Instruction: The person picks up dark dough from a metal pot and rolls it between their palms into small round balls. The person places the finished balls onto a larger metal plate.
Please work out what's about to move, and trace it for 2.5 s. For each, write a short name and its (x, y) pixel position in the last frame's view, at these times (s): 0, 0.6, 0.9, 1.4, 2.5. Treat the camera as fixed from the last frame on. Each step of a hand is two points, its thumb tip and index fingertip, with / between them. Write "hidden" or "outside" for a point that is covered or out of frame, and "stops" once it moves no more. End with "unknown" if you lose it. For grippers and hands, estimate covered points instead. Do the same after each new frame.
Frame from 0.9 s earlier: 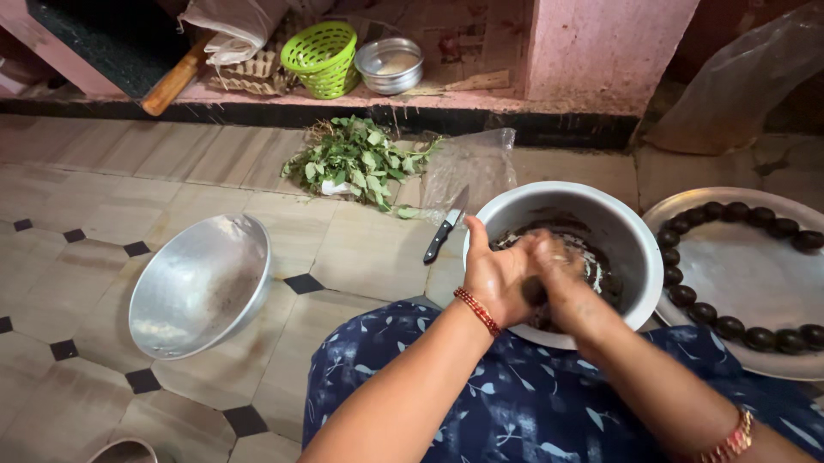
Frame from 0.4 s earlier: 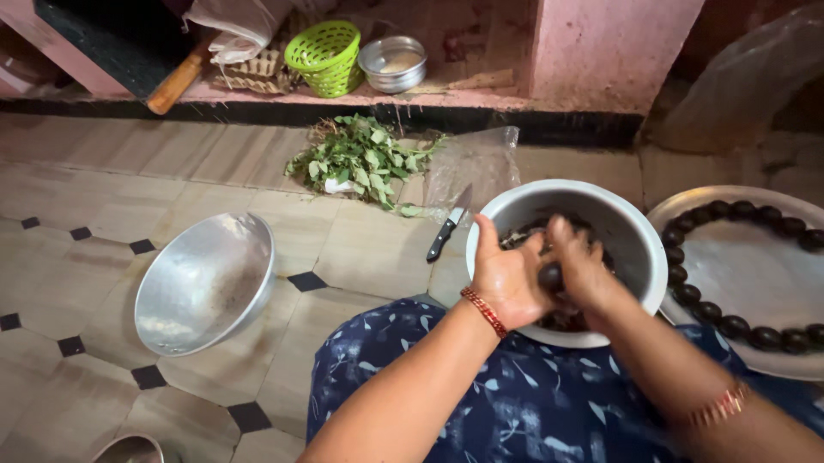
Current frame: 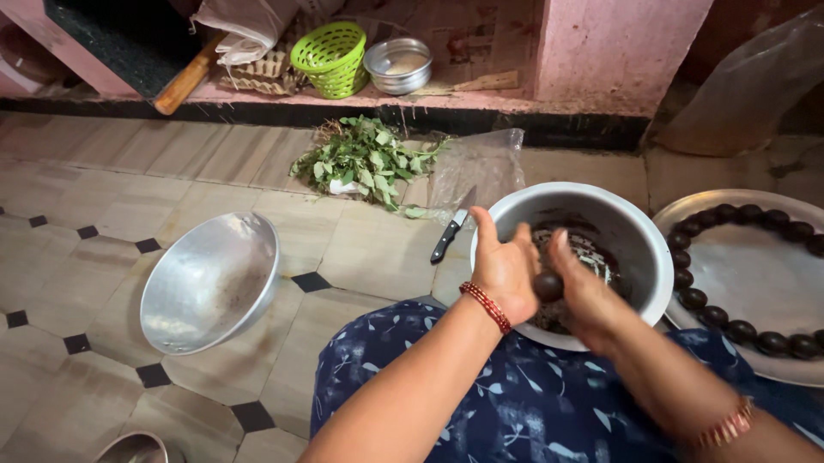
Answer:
dark dough ball: (547, 286) (559, 283) (555, 294) (567, 282) (541, 301)
left hand: (470, 206)/(539, 221) (502, 227)/(576, 244) (485, 222)/(567, 239) (496, 224)/(584, 238) (478, 227)/(557, 234)
right hand: (568, 226)/(549, 228) (569, 202)/(550, 213) (566, 223)/(541, 238) (576, 204)/(560, 229) (546, 260)/(542, 234)

